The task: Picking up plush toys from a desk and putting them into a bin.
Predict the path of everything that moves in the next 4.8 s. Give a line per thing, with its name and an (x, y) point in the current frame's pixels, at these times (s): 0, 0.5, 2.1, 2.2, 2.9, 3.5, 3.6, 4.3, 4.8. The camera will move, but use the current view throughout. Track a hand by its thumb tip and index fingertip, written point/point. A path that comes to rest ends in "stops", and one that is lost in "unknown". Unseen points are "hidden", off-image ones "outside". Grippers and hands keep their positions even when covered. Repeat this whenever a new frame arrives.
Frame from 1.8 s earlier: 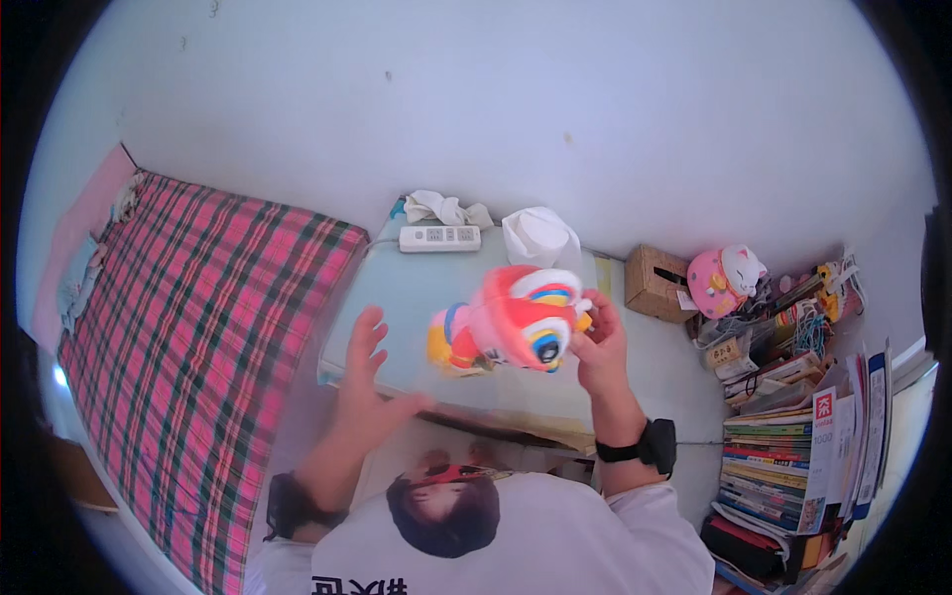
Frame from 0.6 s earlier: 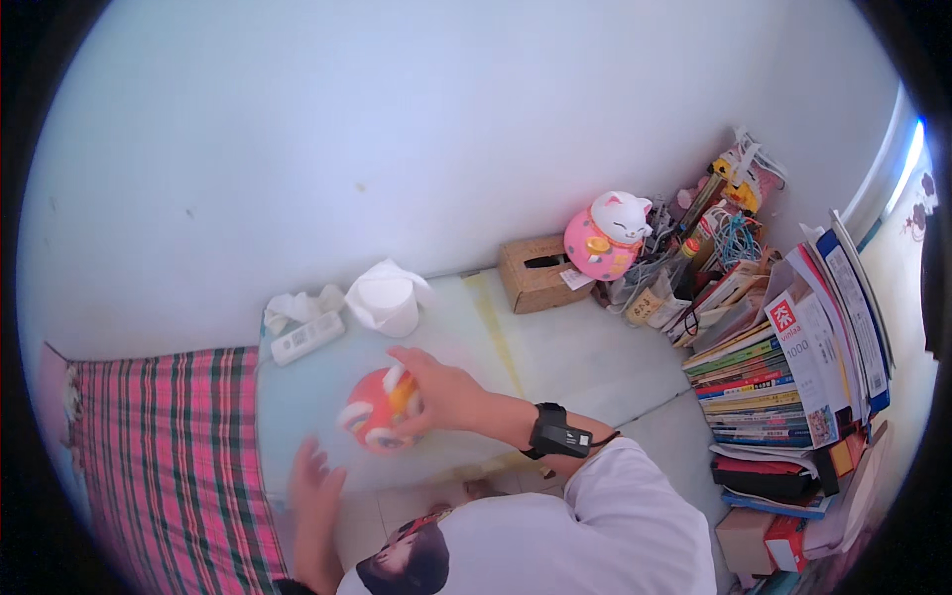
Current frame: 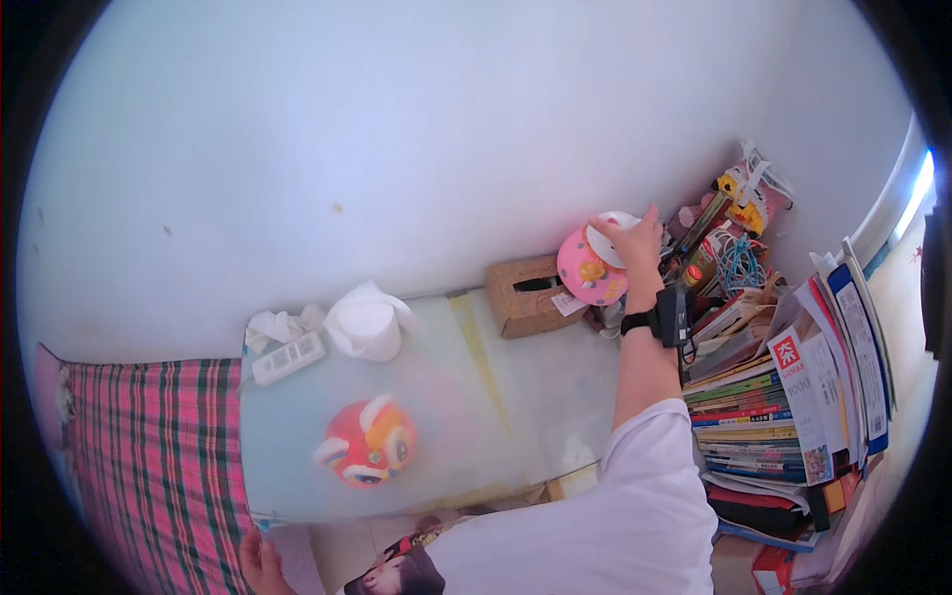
pink and white lucky cat figurine: (598, 259) (589, 255) (455, 496) (452, 497) (473, 533) (554, 515) (566, 512) (602, 440) (612, 438)
left hand: (265, 547)/(257, 533) (269, 550)/(261, 538) (395, 538)/(394, 476) (399, 535)/(399, 474) (395, 564)/(410, 504) (386, 495)/(336, 420) (393, 494)/(356, 417) (386, 478)/(367, 392) (379, 462)/(368, 394)
right hand: (597, 223)/(656, 204) (581, 227)/(632, 200) (494, 589)/(596, 459) (486, 584)/(566, 481) outside/(638, 496) (551, 557)/(651, 466) (562, 553)/(662, 461) (598, 472)/(668, 393) (604, 469)/(671, 391)

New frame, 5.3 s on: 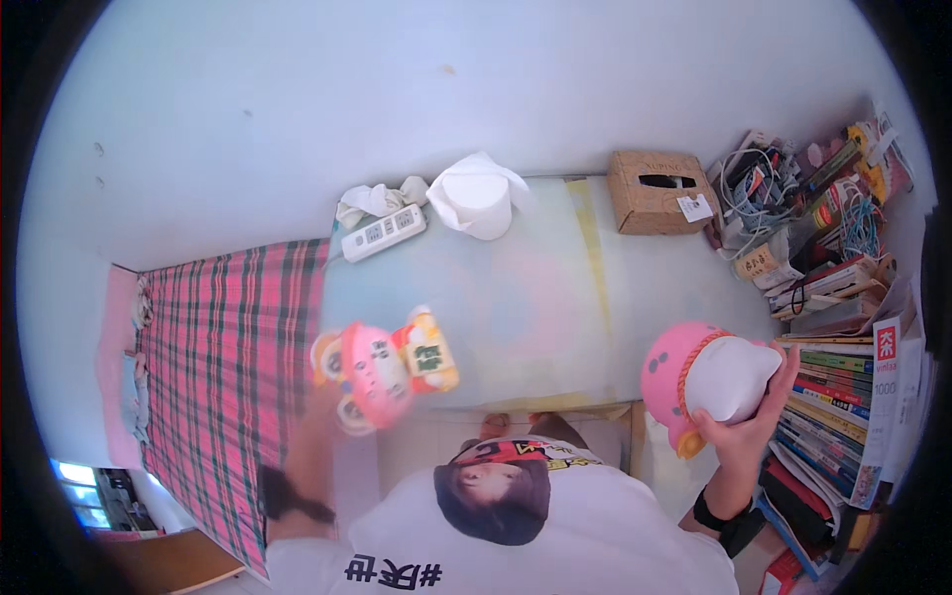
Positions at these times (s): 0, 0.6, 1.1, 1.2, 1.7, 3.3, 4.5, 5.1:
red lion-dance figurine: (382, 372) (303, 505) outside outside hidden outside (106, 502) (81, 447)
pink and white lucky cat figurine: (707, 379) (509, 420) (479, 397) (472, 417) (485, 576) outside (100, 453) (71, 387)
left hand: (355, 386)/(363, 360) (289, 535)/(301, 507) outside outside outside outside (118, 515)/(121, 506) (91, 463)/(97, 458)
right hand: (701, 413)/(796, 348) (514, 458)/(594, 346) (499, 426)/(495, 274) (494, 441)/(471, 292) (499, 594)/(447, 531) outside (104, 461)/(82, 426) (73, 394)/(61, 365)

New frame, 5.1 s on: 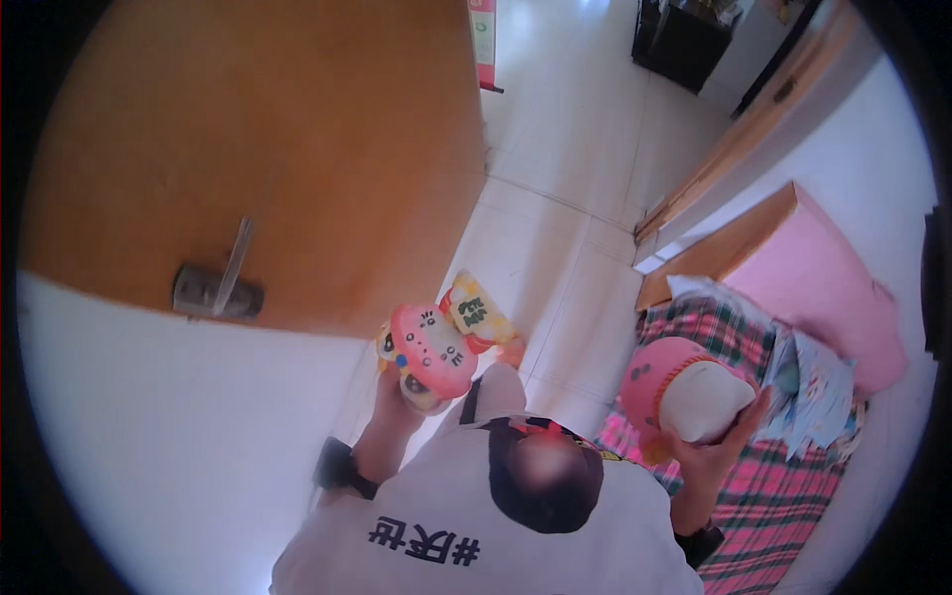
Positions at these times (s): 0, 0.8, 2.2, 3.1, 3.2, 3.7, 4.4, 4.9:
red lion-dance figurine: (439, 341) (529, 110) (561, 0) outside outside outside outside outside
pink and white lucky cat figurine: (684, 394) (662, 85) (680, 31) outside outside outside outside outside
left hand: (394, 359)/(420, 338) (507, 102)/(523, 115) outside/(559, 2) outside/(513, 1) outside outside outside outside
right hand: (664, 425)/(762, 380) (651, 111)/(679, 70) (680, 45)/(704, 32) outside outside outside outside outside

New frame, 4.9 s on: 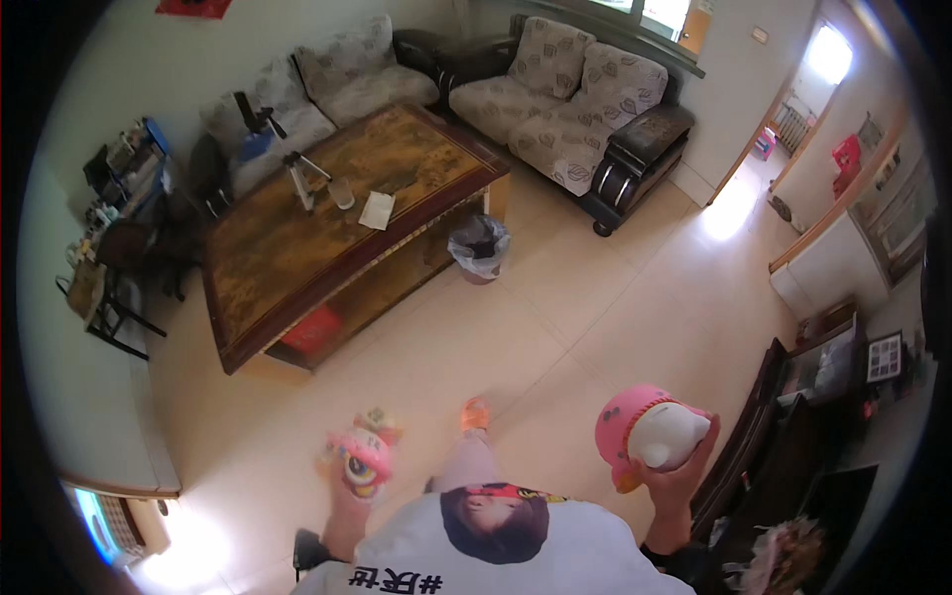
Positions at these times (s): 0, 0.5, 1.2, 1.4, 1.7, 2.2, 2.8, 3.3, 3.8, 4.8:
red lion-dance figurine: (361, 454) (445, 267) (478, 245) (475, 248) (480, 253) (481, 267) hidden hidden hidden hidden
pink and white lucky cat figurine: (649, 431) (619, 279) (563, 194) (551, 214) (541, 227) (521, 226) (484, 228) (492, 238) (491, 246) (491, 246)
translucent plastic bin liner: (479, 244) (479, 244) (479, 244) (479, 244) (479, 244) (479, 244) (479, 244) (479, 244) (490, 266) (483, 230)
left hand: (337, 448)/(359, 433) (430, 259)/(440, 261) (478, 239)/(465, 247) (482, 242)/(457, 251) (488, 254)/(459, 253) (485, 259)/(466, 256) (455, 256)/(440, 257) (449, 259)/(436, 260) (442, 257)/(431, 259) (456, 246)/(456, 249)
right hand: (636, 463)/(712, 413) (612, 299)/(661, 255) (563, 213)/(589, 175) (551, 229)/(576, 195) (539, 241)/(563, 208) (519, 238)/(538, 208) (481, 240)/(483, 214) (480, 249)/(471, 226) (509, 277)/(503, 283) (514, 239)/(516, 241)

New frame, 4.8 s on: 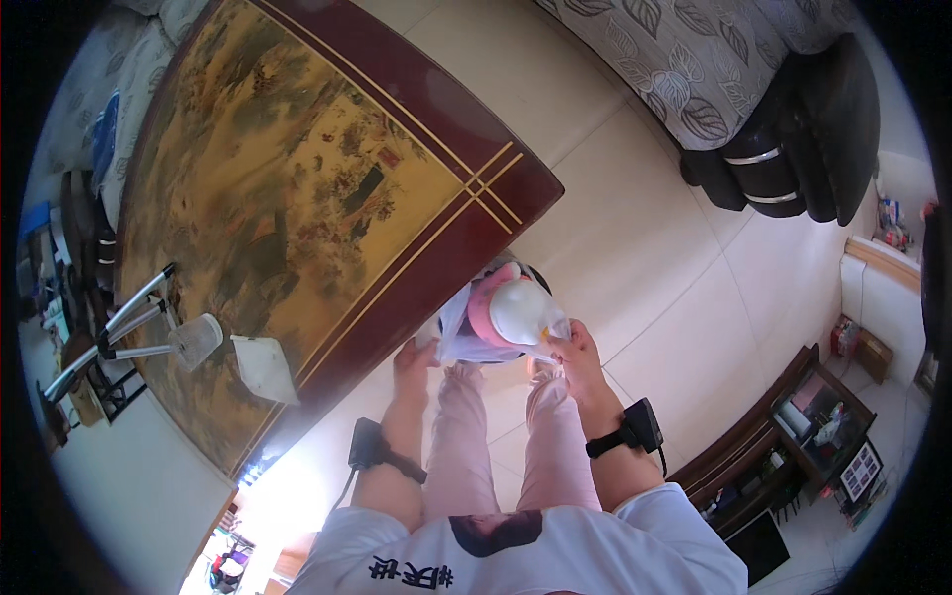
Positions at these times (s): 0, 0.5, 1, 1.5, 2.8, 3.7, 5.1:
pink and white lucky cat figurine: (512, 309) (512, 309) (512, 309) (491, 315) (520, 307) (542, 362) (497, 298)
translucent plastic bin liner: (483, 335) (465, 343) (457, 348) (438, 342) (451, 339) (516, 311) (506, 315)
left hand: (434, 346)/(434, 340) (438, 356)/(432, 344) (426, 338)/(429, 336) (419, 337)/(429, 335) (449, 334)/(450, 328) (490, 305)/(492, 292) (446, 341)/(442, 324)
right hand: (549, 338)/(551, 325) (553, 323)/(556, 311) (550, 325)/(571, 294) (498, 327)/(509, 290) (514, 324)/(561, 293) (579, 397)/(595, 352) (575, 309)/(601, 300)

